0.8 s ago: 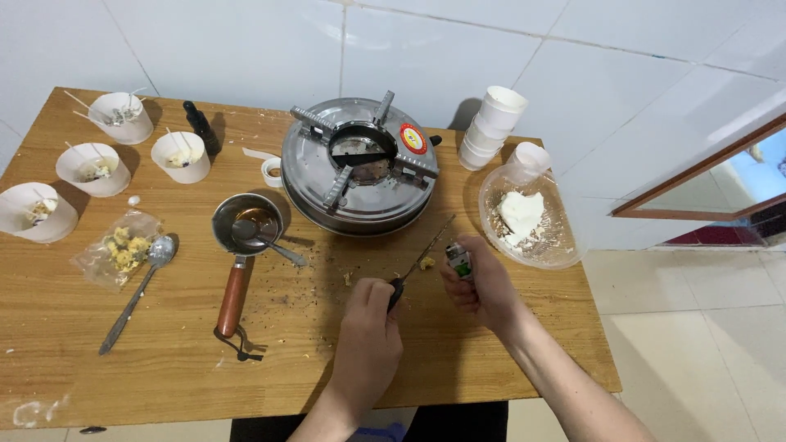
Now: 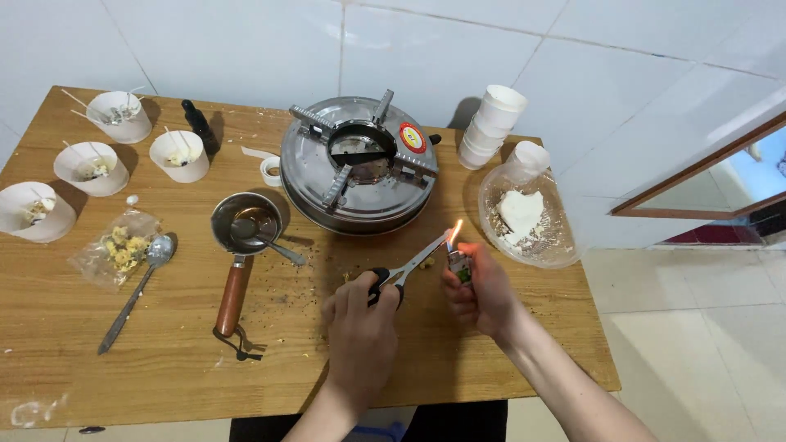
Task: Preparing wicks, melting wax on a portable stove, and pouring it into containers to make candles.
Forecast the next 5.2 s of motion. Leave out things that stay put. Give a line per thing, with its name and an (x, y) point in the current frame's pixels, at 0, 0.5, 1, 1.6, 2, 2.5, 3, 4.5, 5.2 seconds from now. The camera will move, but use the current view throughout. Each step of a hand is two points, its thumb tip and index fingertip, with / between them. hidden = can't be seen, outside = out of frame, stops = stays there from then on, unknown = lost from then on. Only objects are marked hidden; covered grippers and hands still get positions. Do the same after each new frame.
black-handled scissors: (404, 270) (405, 269) (405, 269) (404, 268) (401, 268) (397, 269) (397, 281) (402, 288) (385, 283)
white and green lighter: (459, 266) (456, 270) (452, 275) (453, 274) (452, 271) (461, 254) hidden hidden (451, 246)
left hand: (381, 296)/(392, 296) (380, 296)/(394, 295) (380, 298)/(393, 295) (379, 295)/(393, 293) (378, 295)/(391, 293) (371, 303)/(385, 295) (379, 305)/(388, 303) (382, 315)/(388, 305) (388, 302)/(375, 305)
right hand: (459, 246)/(463, 282) (455, 241)/(458, 287) (447, 254)/(453, 290) (446, 254)/(453, 292) (447, 248)/(452, 288) (460, 228)/(457, 268) (391, 123)/(425, 145) unknown

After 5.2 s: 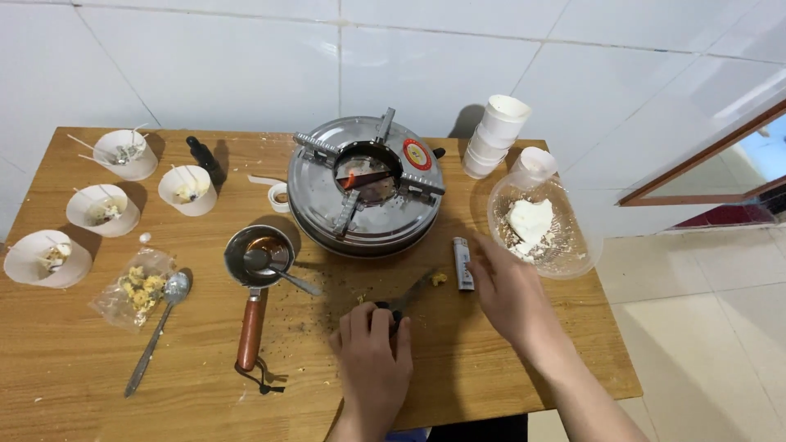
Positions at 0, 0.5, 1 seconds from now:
right hand: (470, 266)/(471, 227) (459, 150)/(452, 139) (456, 147)/(452, 135)

